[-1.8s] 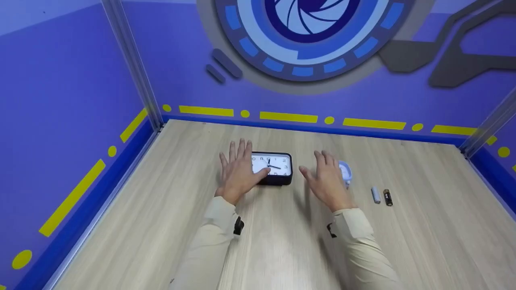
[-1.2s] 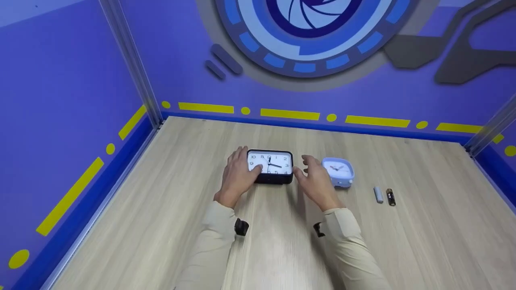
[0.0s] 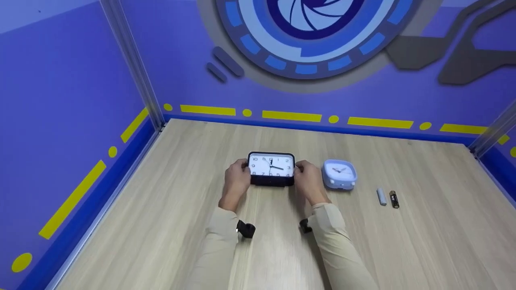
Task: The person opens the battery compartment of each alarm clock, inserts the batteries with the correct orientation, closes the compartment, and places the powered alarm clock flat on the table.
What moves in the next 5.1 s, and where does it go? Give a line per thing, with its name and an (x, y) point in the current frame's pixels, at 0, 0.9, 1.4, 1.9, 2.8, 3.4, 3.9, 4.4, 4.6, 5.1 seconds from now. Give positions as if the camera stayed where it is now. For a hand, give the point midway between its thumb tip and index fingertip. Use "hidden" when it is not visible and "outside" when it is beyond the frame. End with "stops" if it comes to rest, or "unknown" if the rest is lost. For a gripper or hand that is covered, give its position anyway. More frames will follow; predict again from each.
black rectangular alarm clock: (271, 168) (271, 169) (271, 170) (272, 176) (274, 189) (279, 199) (285, 208) (294, 213) (297, 214) (307, 214)
left hand: (250, 166) (251, 167) (251, 169) (251, 174) (253, 189) (256, 197) (260, 205) (268, 207) (272, 208) (280, 207)
right hand: (299, 169) (298, 169) (298, 172) (299, 178) (303, 191) (309, 203) (315, 211) (325, 216) (329, 217) (337, 218)

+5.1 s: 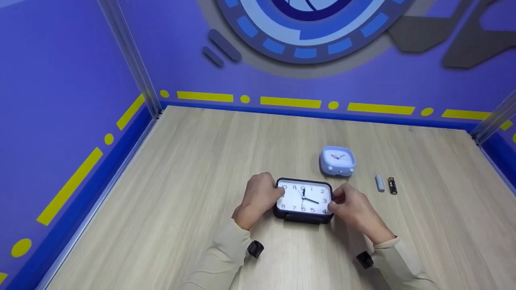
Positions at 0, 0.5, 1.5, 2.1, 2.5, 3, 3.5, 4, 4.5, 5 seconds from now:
black rectangular alarm clock: (304, 201) (310, 201) (310, 201) (312, 202) (312, 198) (313, 196) stops
left hand: (277, 194) (283, 195) (285, 196) (286, 196) (290, 191) (293, 184) (297, 179) (306, 183) (309, 186) (312, 187)
right hand: (335, 204) (341, 205) (341, 204) (340, 204) (339, 205) (340, 200) (331, 200) (329, 198) (327, 198) (328, 191)

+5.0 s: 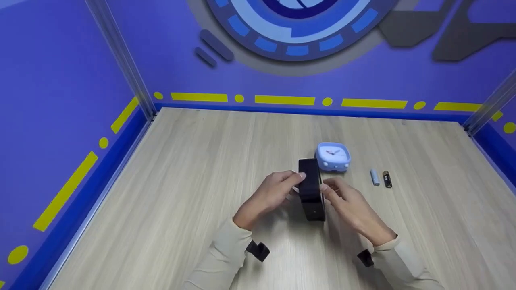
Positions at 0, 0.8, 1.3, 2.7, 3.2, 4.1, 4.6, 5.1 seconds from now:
black rectangular alarm clock: (311, 189) (313, 191) (315, 192) (324, 193) (326, 195) (324, 198) (321, 200) (319, 202)
left hand: (308, 183) (311, 183) (312, 184) (308, 203) (307, 206) (305, 200) (299, 195) (291, 195)
right hand: (323, 187) (329, 183) (331, 181) (348, 176) (348, 181) (358, 195) (356, 200) (351, 202)

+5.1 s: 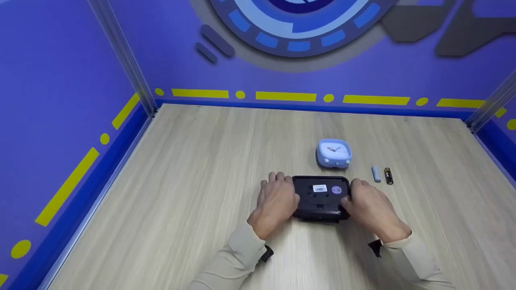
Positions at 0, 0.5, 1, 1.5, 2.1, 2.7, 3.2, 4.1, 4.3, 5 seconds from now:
black battery cover: (319, 201) (319, 201) (319, 201) (319, 201) (319, 201) (319, 201) (309, 202) stops
right hand: (352, 198) (348, 201) (345, 204) (336, 194) (316, 205) (316, 206) (315, 208) (316, 207) stops

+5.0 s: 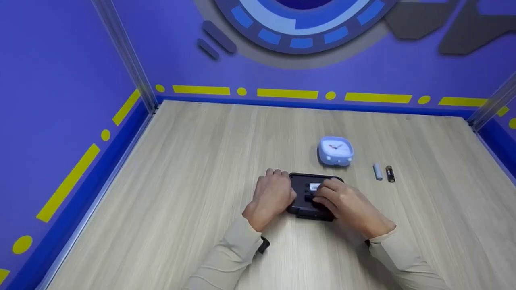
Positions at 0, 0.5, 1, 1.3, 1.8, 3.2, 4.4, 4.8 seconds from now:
black battery cover: (312, 197) (312, 196) (312, 196) (312, 196) (316, 192) (351, 190) (353, 191) (356, 191)
right hand: (318, 201) (320, 203) (320, 204) (320, 203) (325, 198) (361, 195) (361, 192) (375, 180)

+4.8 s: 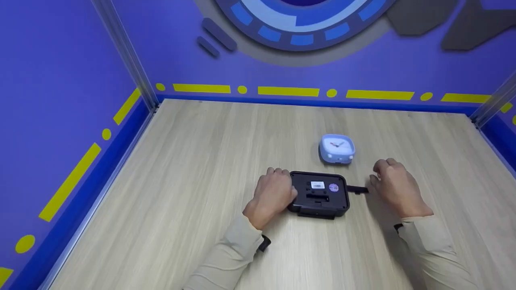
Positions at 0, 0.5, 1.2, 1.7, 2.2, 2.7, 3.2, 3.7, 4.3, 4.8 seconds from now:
right hand: (377, 177) (385, 172) (383, 168) (383, 167) (383, 168) (384, 173) (385, 176) (383, 177) (384, 171) (377, 170)

